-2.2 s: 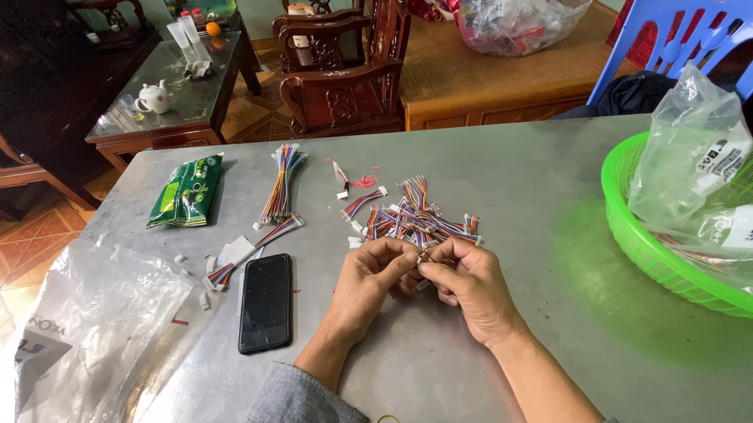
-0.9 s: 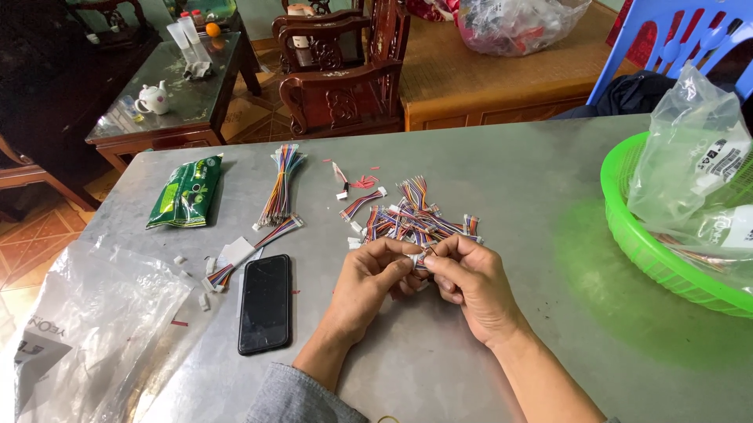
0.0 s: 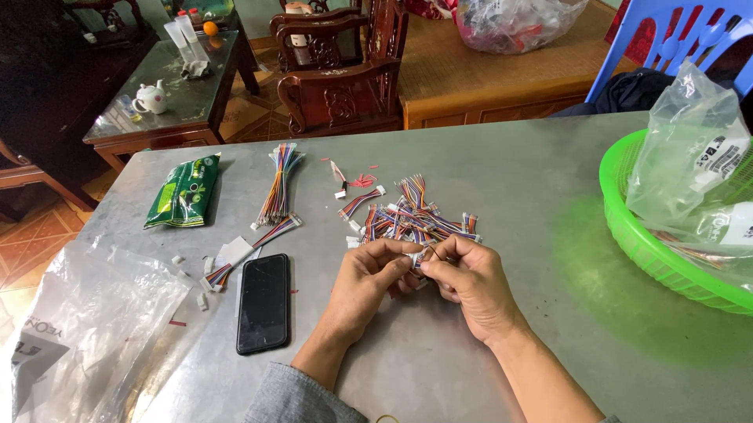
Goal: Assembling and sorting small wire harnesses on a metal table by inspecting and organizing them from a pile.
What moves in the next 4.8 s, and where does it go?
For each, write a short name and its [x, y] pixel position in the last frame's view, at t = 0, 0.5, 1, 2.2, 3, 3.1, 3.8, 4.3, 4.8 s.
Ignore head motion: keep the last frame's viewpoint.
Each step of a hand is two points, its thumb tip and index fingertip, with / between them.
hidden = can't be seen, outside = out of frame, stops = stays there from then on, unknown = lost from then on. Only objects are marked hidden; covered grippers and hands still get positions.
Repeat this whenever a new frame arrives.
multicolored wire harness: [426, 255] [424, 257] [419, 260] [478, 247] [516, 263] stops
multicolored wire harness: hidden hidden hidden [405, 245] [405, 239] [410, 242] [450, 239] [449, 255] [440, 244]
small white connector housing: hidden hidden hidden hidden hidden hidden [420, 283] [421, 254] [411, 249]
left hand: [410, 263]/[418, 250] [411, 263]/[420, 250] [410, 264]/[419, 251] [409, 251]/[412, 247] [414, 257]/[413, 260] [415, 258]/[416, 262] [430, 290]/[421, 275] [417, 262]/[411, 260] [411, 253]/[412, 247]
right hand: [422, 268]/[433, 267] [425, 262]/[434, 263] [422, 268]/[432, 268] [469, 251]/[466, 229] [428, 264]/[420, 255] [426, 254]/[429, 253] [442, 235]/[442, 237] [431, 248]/[436, 246] [437, 256]/[438, 249]

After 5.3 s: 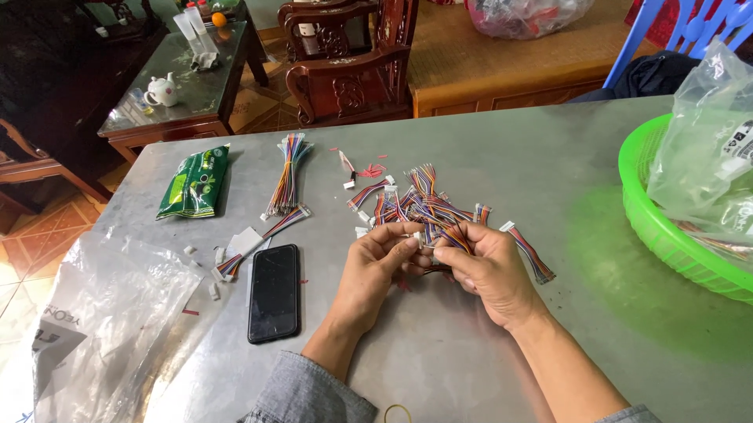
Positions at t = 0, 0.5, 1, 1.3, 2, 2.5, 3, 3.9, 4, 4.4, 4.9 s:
small white connector housing: [416, 237] [422, 243] [423, 242] [424, 246] [426, 245] [421, 243] [427, 247] stops
left hand: [414, 242]/[419, 229] [421, 244]/[428, 236] [417, 239]/[424, 237] [424, 243]/[427, 243] [426, 258]/[432, 234] [416, 254]/[425, 234] [424, 245]/[429, 244] [425, 260]/[430, 239] [424, 261]/[431, 239] [422, 259]/[427, 237] [426, 244]/[430, 245]

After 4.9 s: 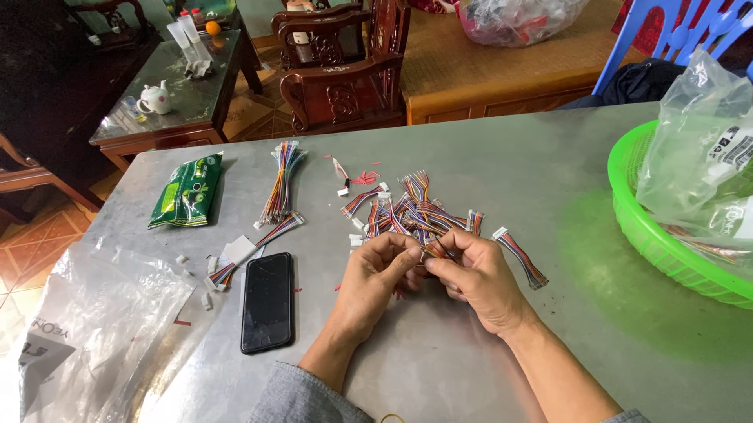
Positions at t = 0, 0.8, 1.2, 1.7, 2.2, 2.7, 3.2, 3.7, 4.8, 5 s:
left hand: [419, 251]/[424, 251] [421, 267]/[425, 244] [420, 267]/[423, 246] [420, 251]/[423, 252] [420, 265]/[423, 245] [418, 268]/[422, 246] [420, 257]/[425, 250] [416, 264]/[424, 246] stops
right hand: [424, 261]/[427, 258] [428, 262]/[436, 259] [425, 263]/[433, 259] [421, 267]/[428, 262] [427, 263]/[438, 261] [425, 264]/[435, 262] [426, 260]/[434, 260] [430, 263]/[439, 260] [429, 265]/[442, 263] [429, 267]/[444, 265]

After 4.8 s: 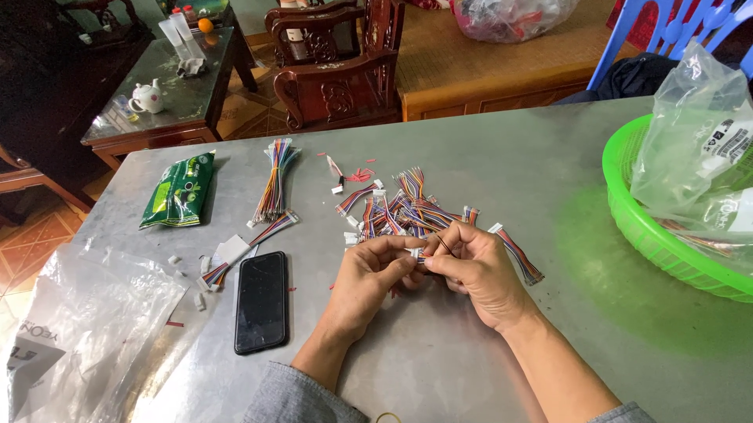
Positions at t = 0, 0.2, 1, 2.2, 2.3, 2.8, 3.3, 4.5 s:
multicolored wire harness: [433, 249] [434, 250] [438, 266] [430, 248] [430, 247] [426, 254] [427, 255] [419, 250]

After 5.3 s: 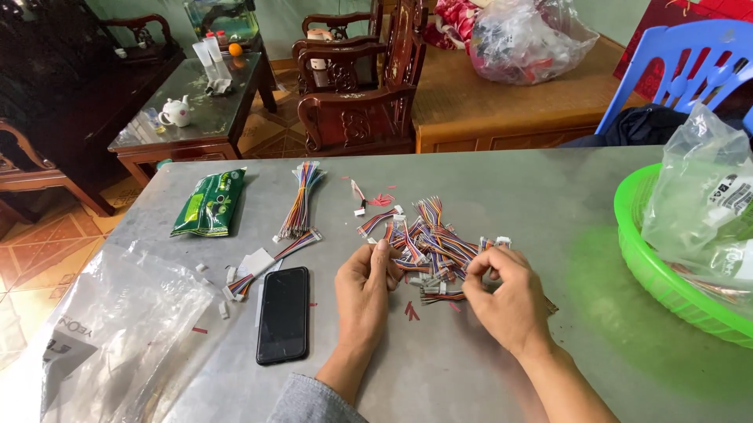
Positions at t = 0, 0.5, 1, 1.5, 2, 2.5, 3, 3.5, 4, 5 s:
multicolored wire harness: [501, 247] [521, 251] stops
multicolored wire harness: [389, 236] [413, 250] [414, 267] [396, 229] [436, 253] [438, 251] [470, 263] [476, 267] [467, 254] [456, 263]
small white connector housing: hidden hidden hidden hidden hidden hidden [437, 290] [442, 291] [436, 294] [425, 263]
left hand: [382, 241]/[400, 263] [410, 258]/[421, 271] [414, 278]/[428, 264] [394, 249]/[396, 266] [435, 274]/[432, 282] [432, 272]/[433, 283] [422, 294]/[430, 288] [442, 302]/[432, 295] [439, 300]/[438, 297] [420, 262]/[427, 257]
right hand: [477, 276]/[474, 281] [460, 284]/[463, 290] [470, 259]/[477, 243] [435, 284]/[434, 294] [436, 273]/[439, 279] [445, 265]/[452, 284] [470, 249]/[468, 253] [465, 256]/[473, 266] [463, 267]/[469, 270] [442, 271]/[445, 271]

